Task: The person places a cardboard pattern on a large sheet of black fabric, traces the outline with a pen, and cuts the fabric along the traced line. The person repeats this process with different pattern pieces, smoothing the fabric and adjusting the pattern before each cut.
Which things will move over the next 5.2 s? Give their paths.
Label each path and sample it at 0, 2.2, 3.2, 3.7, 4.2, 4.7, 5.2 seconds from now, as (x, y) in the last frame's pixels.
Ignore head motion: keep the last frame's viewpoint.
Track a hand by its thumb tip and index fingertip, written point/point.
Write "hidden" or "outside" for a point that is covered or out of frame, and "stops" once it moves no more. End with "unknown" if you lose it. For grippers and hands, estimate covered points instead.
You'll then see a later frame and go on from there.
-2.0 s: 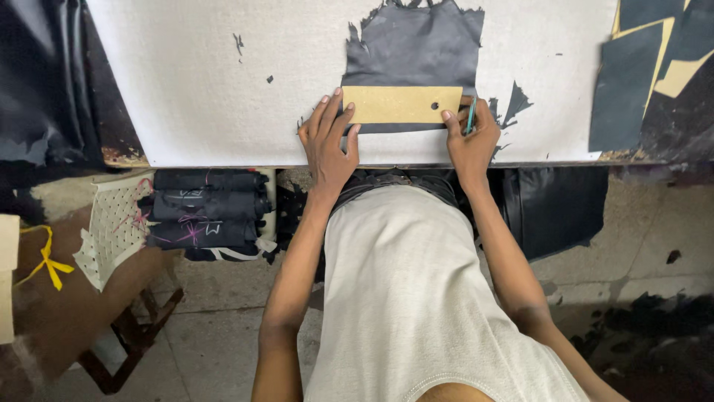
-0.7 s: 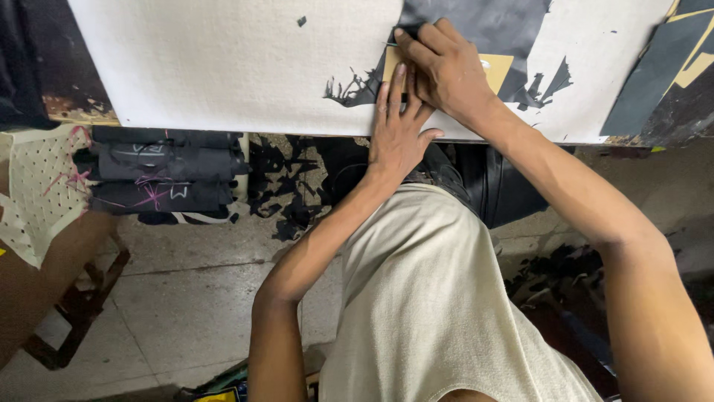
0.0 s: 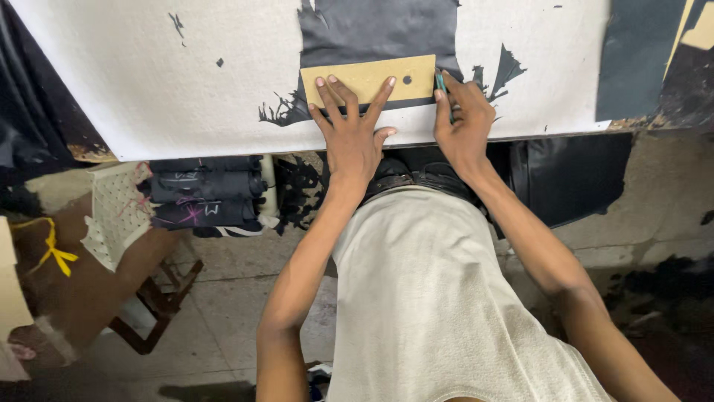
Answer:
tan cardboard pattern with a hole: (369, 82) hidden (396, 72) (388, 76) (380, 71) (371, 135) (408, 47)
teal pen-shaped cutter: (441, 84) (350, 126) (465, 87) (393, 109) (495, 77) (397, 65) (535, 35)
rectangular black fabric strip: hidden hidden hidden hidden hidden (338, 82) (478, 54)
small black fabric offcut: hidden hidden (463, 60) (463, 60) (467, 63) (482, 74) (482, 74)
right hand: (443, 93)/(445, 75) (358, 128)/(358, 113) (442, 89)/(458, 74) (351, 126)/(329, 106) (484, 112)/(471, 83) (387, 75)/(406, 67) (523, 45)/(532, 35)

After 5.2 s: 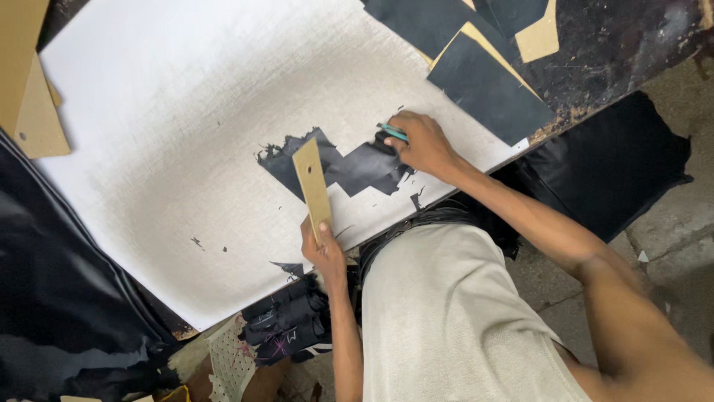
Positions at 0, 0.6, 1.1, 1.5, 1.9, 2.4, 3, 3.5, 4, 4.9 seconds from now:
tan cardboard pattern with a hole: (314, 190) (307, 159) (367, 187) (365, 63) (357, 64) (357, 64) (357, 64) (351, 67) (346, 70) (286, 205)
teal pen-shaped cutter: (394, 133) (607, 6) (403, 157) (410, 112) (324, 125) (304, 123) (310, 155) (301, 166) (370, 92) (327, 167)
ragged black fabric sheet: (292, 162) (292, 162) (292, 162) (292, 162) (306, 159) (307, 161) (312, 168) (295, 178) (291, 184) (290, 166)
rectangular black fabric strip: (363, 166) (553, 0) hidden hidden hidden hidden hidden hidden hidden hidden
left hand: (324, 220)/(321, 207) (315, 191)/(303, 186) (339, 232)/(347, 206) (304, 267)/(302, 259) (268, 203)/(249, 206) (243, 205)/(239, 195) (250, 206)/(250, 207) (221, 244)/(221, 235) (250, 235)/(226, 229) (256, 240)/(228, 229)
right hand: (390, 143)/(392, 134) (580, 9)/(600, 1) (386, 165)/(386, 168) (396, 117)/(397, 108) (309, 144)/(329, 137) (302, 121)/(314, 132) (297, 159)/(320, 157) (283, 166)/(303, 175) (355, 92)/(355, 92) (310, 178)/(307, 171)

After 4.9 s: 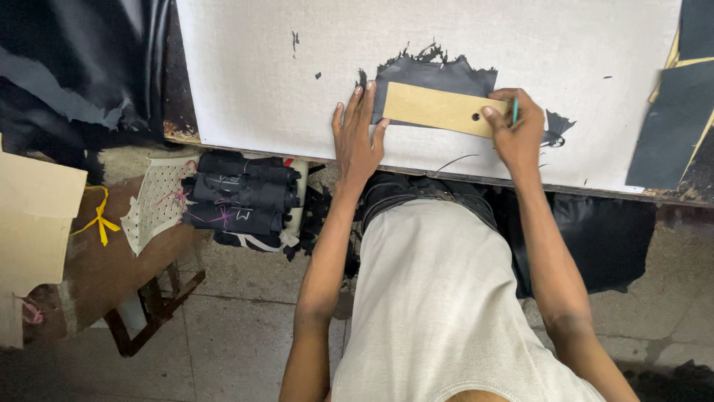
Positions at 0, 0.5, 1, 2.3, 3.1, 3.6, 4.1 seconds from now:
tan cardboard pattern with a hole: (445, 111) (440, 104) (441, 99) (420, 96) (454, 101) hidden hidden
teal pen-shaped cutter: (514, 111) (513, 121) (507, 123) hidden (496, 161) (454, 146) (413, 131)
left hand: (384, 118)/(372, 86) (393, 120)/(389, 91) (394, 118)/(391, 90) (426, 138)/(431, 95) (438, 114)/(483, 98) unknown
right hand: (485, 106)/(491, 98) (485, 111)/(501, 108) (484, 123)/(497, 108) (508, 109)/(498, 85) (491, 159)/(500, 147) (424, 84)/(430, 65) (412, 135)/(414, 116)

